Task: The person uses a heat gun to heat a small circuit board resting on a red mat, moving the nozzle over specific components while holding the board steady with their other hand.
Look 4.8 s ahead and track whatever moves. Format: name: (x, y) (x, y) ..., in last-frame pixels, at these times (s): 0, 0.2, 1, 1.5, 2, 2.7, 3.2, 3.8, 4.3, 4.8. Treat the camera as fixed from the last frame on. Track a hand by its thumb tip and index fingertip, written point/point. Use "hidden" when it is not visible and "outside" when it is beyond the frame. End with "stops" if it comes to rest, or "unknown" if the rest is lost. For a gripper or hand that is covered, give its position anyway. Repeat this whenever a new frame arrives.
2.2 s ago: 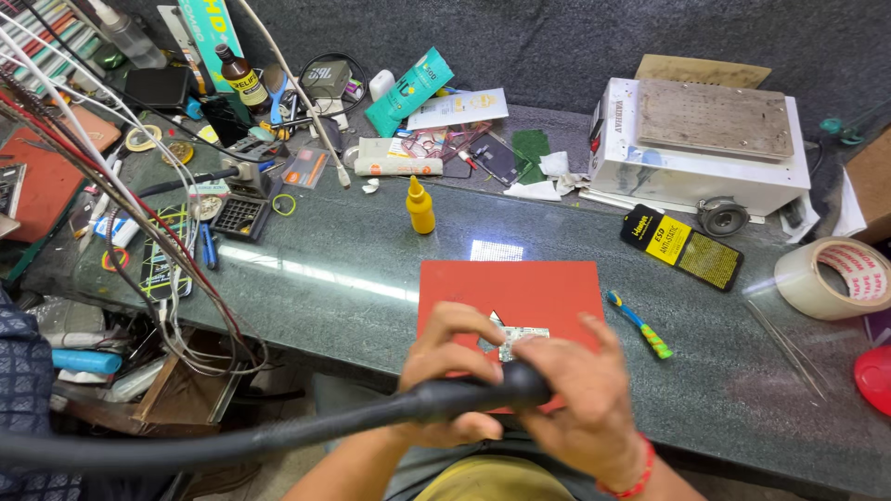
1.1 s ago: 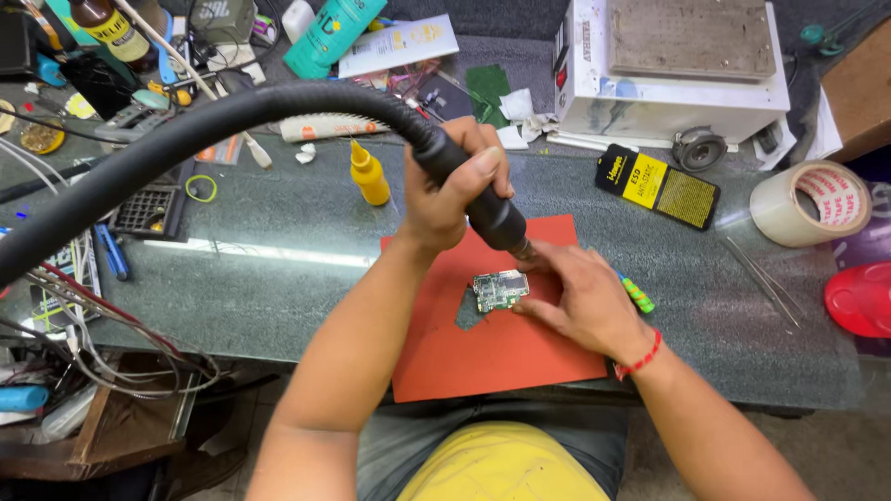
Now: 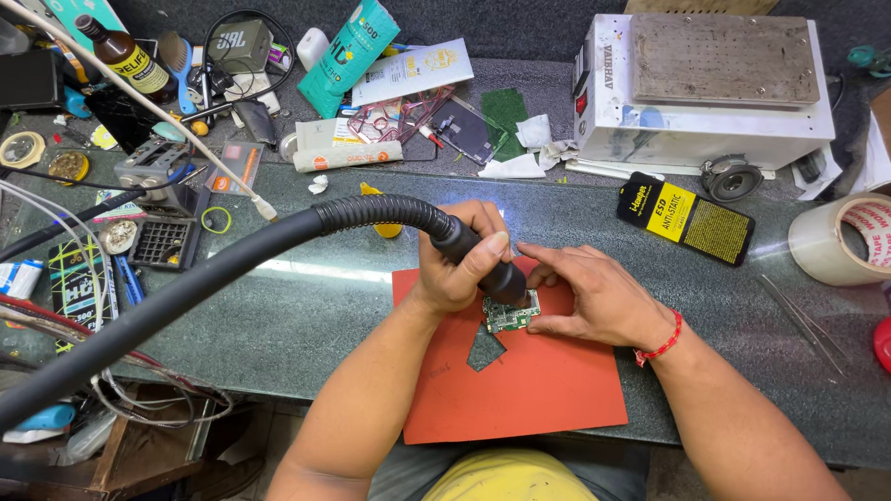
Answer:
black heat gun with hose: (477, 257) (478, 258) (480, 258) (481, 259) (486, 263) (484, 261) (481, 264) (483, 261) (482, 250) (472, 232)
small green circuit board: (511, 310) (512, 311) (514, 314) (514, 313) (514, 313) (515, 317) (514, 317) (514, 315) (519, 304) (533, 294)
left hand: (499, 237)/(490, 251) (498, 238)/(489, 252) (497, 239)/(487, 253) (502, 240)/(490, 253) (506, 246)/(496, 257) (503, 244)/(492, 257) (499, 243)/(487, 257) (500, 242)/(489, 255) (502, 229)/(491, 242) (499, 214)/(485, 230)
right hand: (533, 332)/(519, 246) (539, 332)/(521, 247) (545, 324)/(541, 295) (546, 325)/(542, 296) (544, 323)/(542, 295) (547, 326)/(538, 297) (547, 323)/(542, 295) (547, 322)/(542, 295) (553, 313)/(547, 282) (564, 291)/(553, 261)

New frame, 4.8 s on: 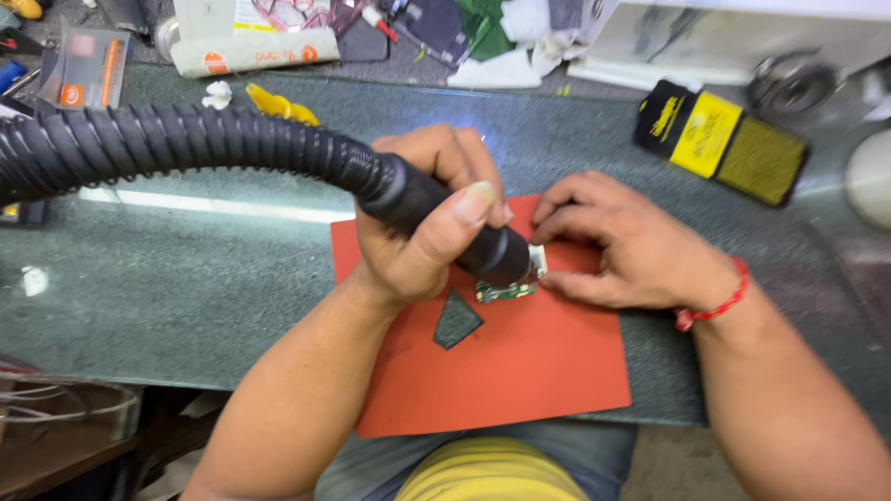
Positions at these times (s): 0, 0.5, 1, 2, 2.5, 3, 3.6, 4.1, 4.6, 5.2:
black heat gun with hose: (443, 217) (449, 239) (441, 238) (442, 210) (461, 238) (446, 238) (453, 236) (513, 276) (517, 242) (441, 189)
small green circuit board: (510, 280) (490, 307) (480, 302) (485, 301) (505, 296) (507, 293) (511, 294) (505, 294) (504, 274) (499, 267)
left hand: (486, 195)/(462, 212) (491, 219)/(466, 237) (488, 226)/(463, 243) (509, 227)/(500, 237) (534, 258)/(513, 263) (518, 246)/(513, 245) (521, 248)/(510, 240) (507, 275)/(495, 275) (519, 255)/(510, 247) (496, 203)/(491, 211)
right hand: (550, 281)/(540, 242) (529, 315)/(524, 270) (509, 317)/(521, 213) (525, 316)/(523, 273) (539, 306)/(535, 262) (545, 305)/(537, 265) (549, 310)/(541, 272) (539, 302)/(539, 275) (537, 279)/(538, 260) (535, 279)/(529, 243)

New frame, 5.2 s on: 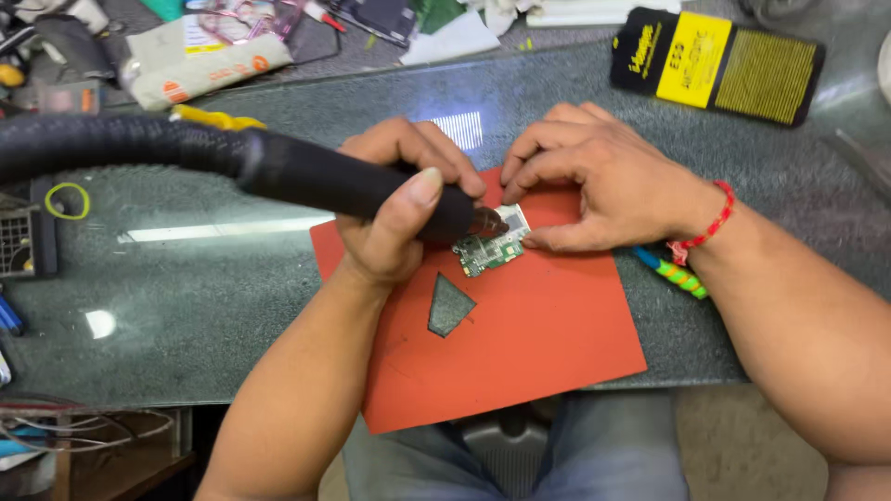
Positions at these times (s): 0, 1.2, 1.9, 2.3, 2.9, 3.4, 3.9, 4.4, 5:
black heat gun with hose: (362, 188) (361, 273) (356, 268) (347, 257) (347, 263) (347, 262) (343, 260) (331, 258) (328, 261)
small green circuit board: (491, 242) (489, 302) (490, 307) (488, 301) (498, 304) (499, 304) (501, 305) (502, 306) (494, 301)
left hand: (433, 186)/(443, 189) (455, 286)/(452, 278) (460, 286)/(456, 278) (460, 279)/(448, 272) (464, 276)/(450, 273) (464, 281)/(452, 287) (467, 279)/(454, 284) (462, 270)/(451, 281) (458, 262)/(453, 272)
right hand: (537, 243)/(518, 204) (533, 294)/(510, 242) (530, 294)/(509, 244) (534, 292)/(513, 244) (529, 291)/(519, 242) (535, 286)/(521, 240) (535, 287)/(527, 241) (533, 292)/(523, 242) (536, 294)/(517, 239)

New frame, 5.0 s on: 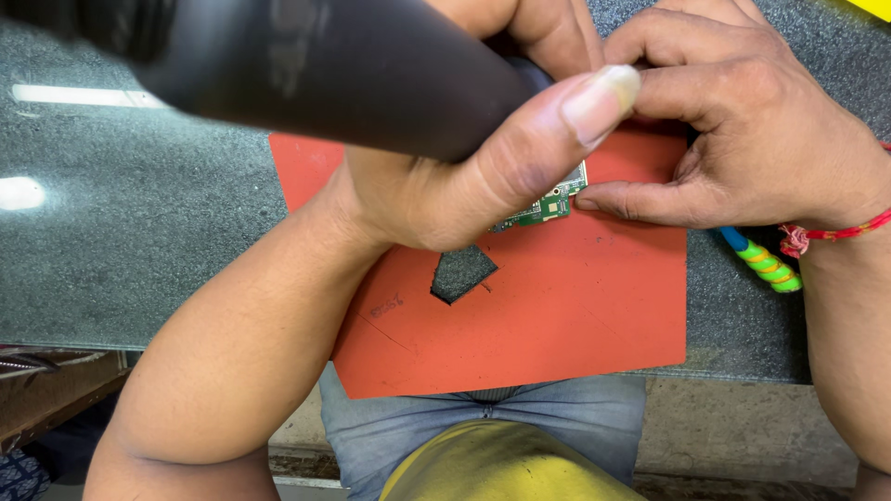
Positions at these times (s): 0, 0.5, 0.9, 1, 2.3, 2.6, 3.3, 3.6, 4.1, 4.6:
black heat gun with hose: (362, 72) (367, 88) (374, 93) (360, 89) (342, 92) (368, 76) (339, 101) (348, 106) (353, 96) (361, 82)
small green circuit board: (546, 202) (564, 207) (566, 212) (567, 213) hidden (571, 213) hidden hidden hidden hidden
left hand: (589, 105)/(554, 131) (600, 140)/(563, 156) (614, 136)/(588, 144) (620, 134)/(596, 142) (629, 134)/(642, 135) (634, 124)/(659, 121) (650, 133)/(701, 123) (622, 125)/(685, 116) (587, 153)/(668, 139) (627, 146)/(679, 144)
right hand: (602, 200)/(600, 122) (606, 197)/(608, 128) (597, 195)/(614, 133) (604, 199)/(604, 129) (601, 186)/(603, 132) (611, 196)/(607, 129) (622, 188)/(647, 145) (615, 198)/(613, 136) (618, 180)/(625, 135) (614, 187)/(616, 143)

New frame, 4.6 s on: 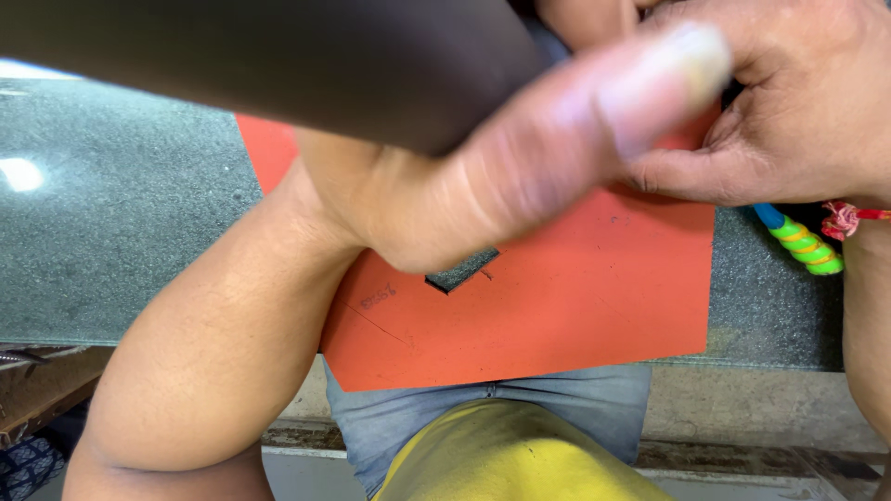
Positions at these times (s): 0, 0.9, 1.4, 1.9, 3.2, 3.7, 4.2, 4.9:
black heat gun with hose: (313, 56) (296, 79) hidden hidden hidden hidden hidden hidden
left hand: (634, 122)/(695, 116) (640, 92)/(636, 132) unknown
right hand: (616, 162)/(619, 112) (602, 163)/(602, 96) (607, 170)/(607, 106) (604, 170)/(604, 105) (603, 172)/(605, 107) (613, 171)/(616, 105) (614, 178)/(617, 114) (606, 182)/(607, 122)

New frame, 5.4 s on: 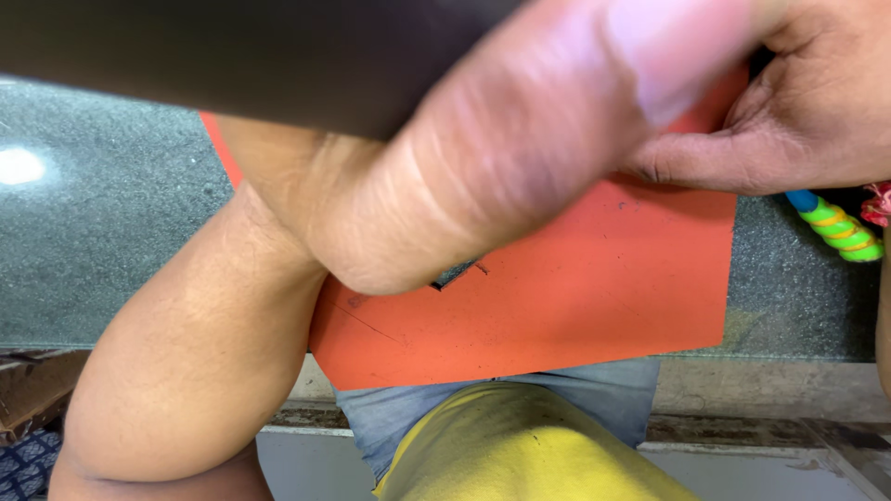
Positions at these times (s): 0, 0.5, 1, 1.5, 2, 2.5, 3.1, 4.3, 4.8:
small green circuit board: hidden (574, 161) (578, 157) hidden hidden hidden hidden hidden (536, 181)
right hand: (602, 156)/(600, 89) (604, 159)/(598, 78) (611, 151)/(608, 70) (618, 153)/(619, 73) (633, 156)/(633, 88) (620, 158)/(620, 85) (618, 171)/(619, 101) (628, 162)/(624, 93) (620, 185)/(598, 63)

